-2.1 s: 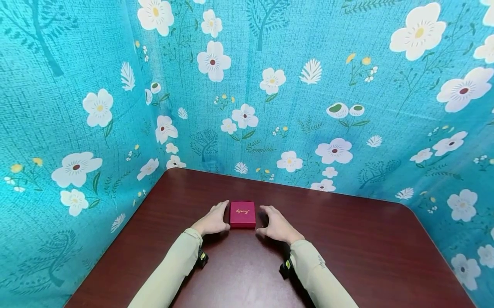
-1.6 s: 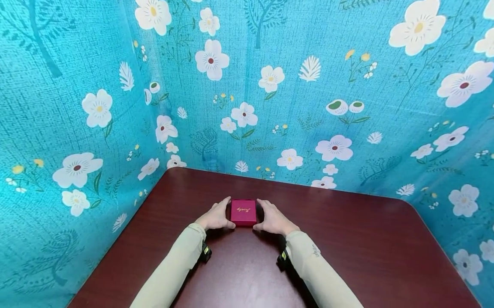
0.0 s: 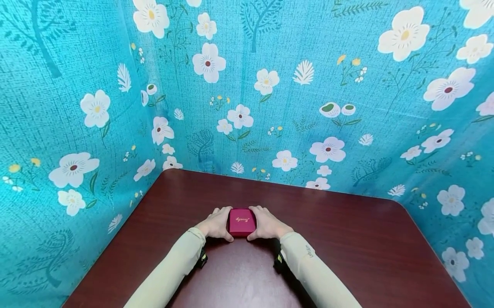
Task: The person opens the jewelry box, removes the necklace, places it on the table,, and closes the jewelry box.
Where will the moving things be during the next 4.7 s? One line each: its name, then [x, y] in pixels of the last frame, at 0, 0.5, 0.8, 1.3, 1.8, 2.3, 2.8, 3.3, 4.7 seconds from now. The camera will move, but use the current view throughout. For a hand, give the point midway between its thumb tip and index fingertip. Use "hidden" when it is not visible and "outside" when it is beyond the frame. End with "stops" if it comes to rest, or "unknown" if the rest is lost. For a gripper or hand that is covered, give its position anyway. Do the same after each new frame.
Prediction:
red jewelry box lid with gold lettering: [242, 221] [246, 228] [249, 232] [252, 237] [255, 241] [260, 246] [265, 252] [267, 255] [270, 242]
left hand: [238, 225] [242, 232] [243, 235] [246, 240] [248, 244] [253, 249] [258, 255] [259, 257] [262, 245]
right hand: [251, 223] [257, 229] [259, 234] [261, 242] [265, 245] [270, 251] [276, 256] [278, 262] [280, 247]

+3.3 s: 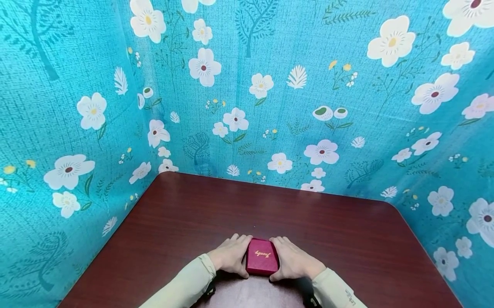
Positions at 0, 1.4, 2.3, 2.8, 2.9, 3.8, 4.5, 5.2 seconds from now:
red jewelry box lid with gold lettering: [262, 256] [265, 243] [265, 238] stops
left hand: [255, 258] [257, 246] [257, 241] stops
right hand: [272, 262] [275, 247] [273, 245] stops

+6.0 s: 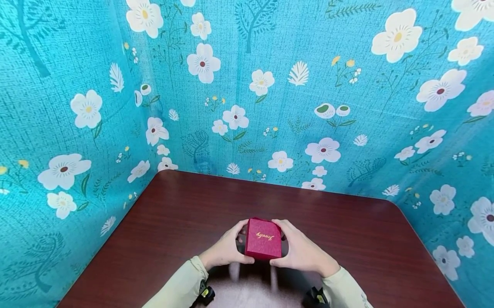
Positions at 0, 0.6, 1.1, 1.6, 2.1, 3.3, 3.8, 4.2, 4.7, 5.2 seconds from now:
red jewelry box lid with gold lettering: [265, 237] [268, 235] [272, 234] [279, 236] [286, 237] [306, 241] [314, 242] [319, 245] [323, 248] [330, 252]
left hand: [259, 240] [257, 240] [255, 238] [253, 237] [251, 236] [248, 235] [248, 234] [249, 236] stops
right hand: [273, 243] [276, 241] [281, 240] [287, 241] [296, 243] [316, 247] [324, 248] [329, 249] [334, 253] [341, 257]

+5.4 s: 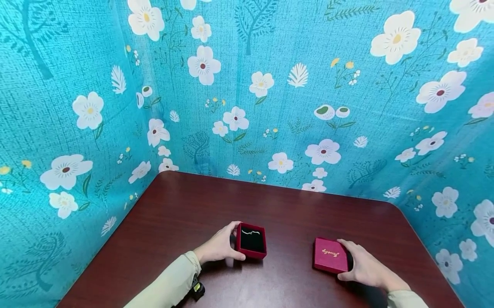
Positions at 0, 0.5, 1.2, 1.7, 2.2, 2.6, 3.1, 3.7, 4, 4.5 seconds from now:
right hand: [341, 260] [342, 262] [342, 263] [342, 263] [342, 263] [342, 261] [322, 246] [283, 241] [272, 238] [263, 235]

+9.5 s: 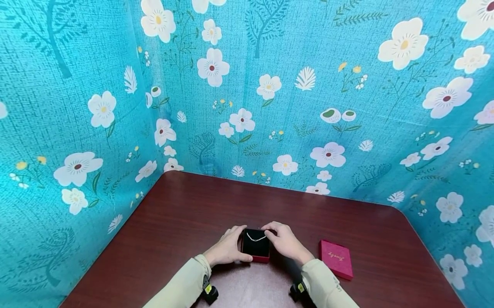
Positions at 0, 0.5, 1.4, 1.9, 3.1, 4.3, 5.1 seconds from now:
black foam insert: [255, 242] [257, 241] [258, 236] stops
thin silver necklace: [255, 239] [256, 238] [259, 231] [260, 227] [259, 230] [258, 229] [258, 225]
right hand: [267, 231] [267, 231] [271, 225] [272, 221] [271, 224] [266, 233] [267, 228]

